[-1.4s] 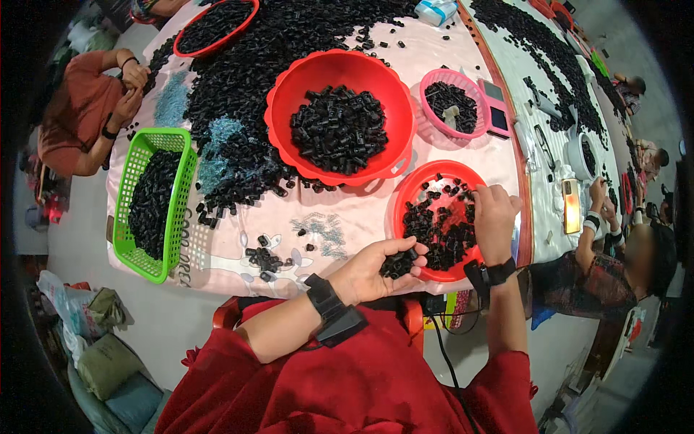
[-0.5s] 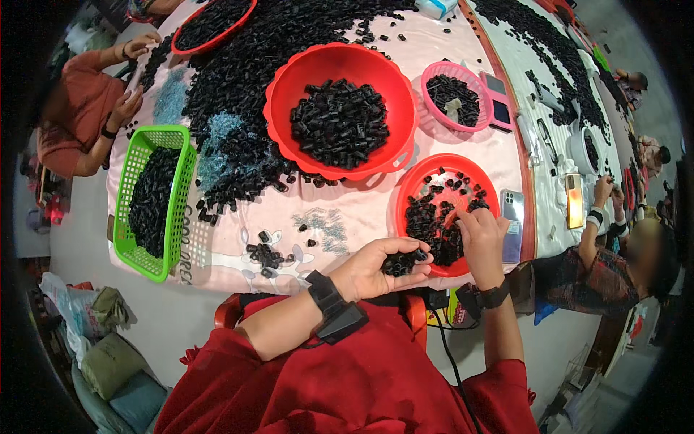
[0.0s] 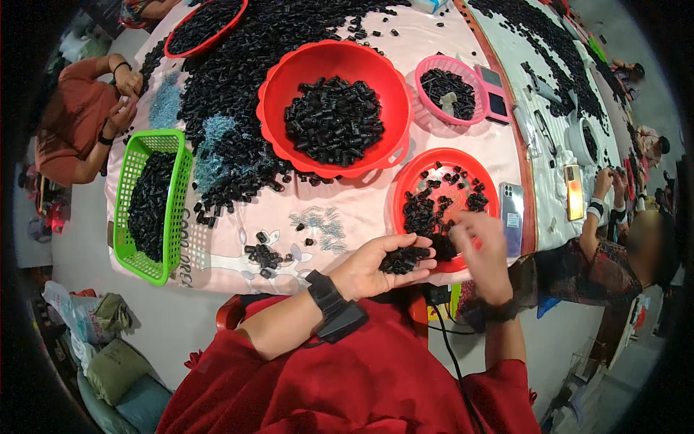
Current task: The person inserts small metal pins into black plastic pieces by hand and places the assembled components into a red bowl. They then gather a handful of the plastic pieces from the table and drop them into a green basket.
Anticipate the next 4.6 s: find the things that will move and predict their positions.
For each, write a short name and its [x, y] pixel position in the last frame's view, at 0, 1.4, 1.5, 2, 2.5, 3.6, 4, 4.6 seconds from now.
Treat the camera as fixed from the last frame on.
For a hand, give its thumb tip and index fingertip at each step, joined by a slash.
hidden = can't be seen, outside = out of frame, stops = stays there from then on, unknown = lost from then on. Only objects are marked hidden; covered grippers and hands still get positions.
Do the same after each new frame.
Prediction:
right hand: [457, 234]/[457, 227] [453, 230]/[459, 224] [454, 229]/[461, 224] [477, 232]/[481, 224] [459, 235]/[465, 236] [452, 252]/[459, 243] [473, 223]/[479, 223] [448, 246]/[452, 244]

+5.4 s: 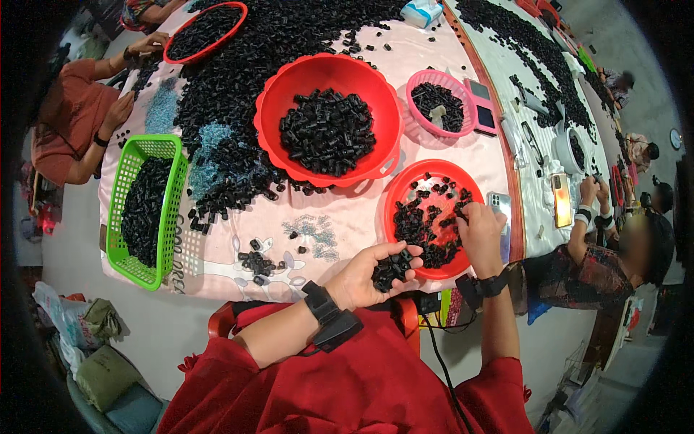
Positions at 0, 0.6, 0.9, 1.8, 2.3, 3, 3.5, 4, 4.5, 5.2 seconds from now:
shallow red bowl: [435, 218] [435, 218] [435, 218] [435, 218] [435, 218] [460, 228] [558, 213] [558, 219] [556, 204] hidden
handful of black plastic pieces: [391, 269] [393, 268] [388, 269] [323, 243] [276, 213] [271, 222] [274, 240] [239, 249] [253, 227] [244, 220]
left hand: [398, 242]/[415, 250] [397, 241]/[415, 249] [391, 241]/[409, 250] [320, 215]/[339, 216] [267, 187]/[282, 186] [262, 196]/[279, 195] [268, 222]/[282, 214] [221, 232]/[236, 225] [242, 204]/[258, 205] [248, 201]/[257, 206]
right hand: [461, 220]/[465, 211] [458, 223]/[461, 214] [469, 208]/[473, 205] [467, 230]/[473, 230] [471, 257]/[472, 273] [495, 263]/[491, 268] [508, 158]/[501, 159] [475, 192]/[467, 193] [530, 205]/[527, 197] [319, 228]/[289, 217]

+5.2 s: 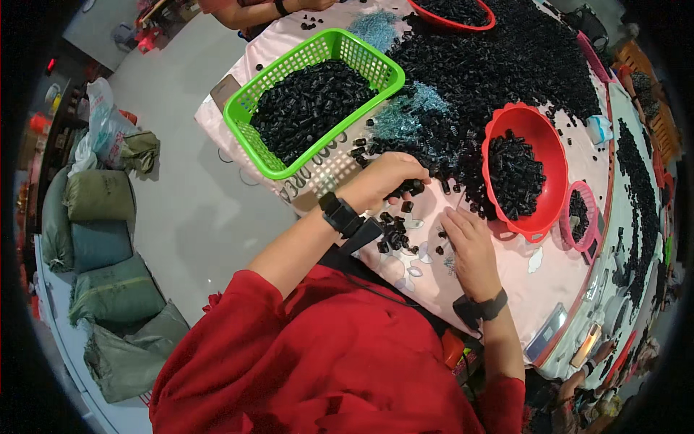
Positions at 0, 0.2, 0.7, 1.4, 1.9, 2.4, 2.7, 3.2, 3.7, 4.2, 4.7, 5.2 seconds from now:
large red scalloped bowl: [525, 170] [525, 170] [525, 170] [525, 170] [525, 170] [525, 170] [526, 170] [525, 86] [481, 49] [507, 90] [519, 129] [516, 127]
handful of black plastic pieces: [408, 188] [397, 177] [399, 196] hidden hidden hidden hidden hidden hidden hidden hidden hidden
small heap of black plastic pieces: hidden hidden hidden hidden hidden hidden hidden hidden hidden [479, 181] [457, 210] [472, 223]
left hand: [426, 176]/[427, 185] [412, 174]/[408, 172] [414, 196]/[414, 188] [411, 197]/[418, 178] [409, 184]/[417, 175] [438, 180]/[439, 172] [509, 174]/[494, 168] [497, 101]/[502, 96] [464, 74]/[467, 68] [483, 106]/[488, 103] [498, 130]/[495, 137] [490, 136]/[479, 143]
right hand: [460, 242]/[447, 216] [467, 244]/[452, 219] [475, 248]/[466, 223] [508, 218]/[497, 213] [476, 238]/[465, 234] [519, 216]/[496, 212] [511, 221]/[502, 217] [515, 202]/[512, 195] [488, 124]/[502, 106] [490, 156]/[503, 144] [463, 208]/[473, 197] [518, 215]/[527, 201]

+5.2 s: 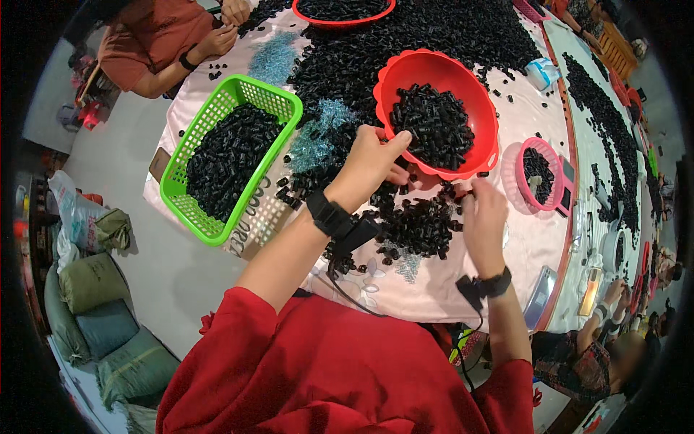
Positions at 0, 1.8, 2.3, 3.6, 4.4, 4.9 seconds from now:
single black plastic piece: hidden [391, 259] hidden [387, 302] stops
left hand: [407, 134]/[402, 143] [383, 265]/[388, 255] [379, 272]/[392, 263] [383, 307]/[394, 301] [380, 301]/[391, 297] [383, 306]/[395, 298]
right hand: [468, 199]/[474, 182] [448, 279]/[443, 263] [432, 286]/[431, 274] [413, 282]/[415, 278] [418, 275]/[421, 275] [405, 306]/[404, 305]

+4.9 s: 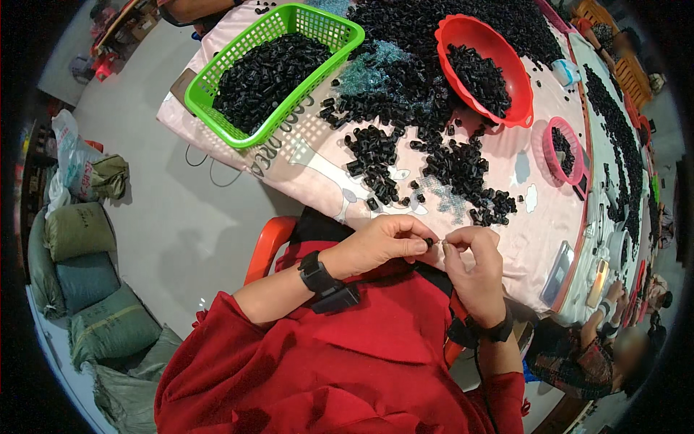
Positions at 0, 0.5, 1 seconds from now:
right hand: [448, 247]/[451, 241] [441, 250]/[441, 243] [434, 254]/[439, 252]

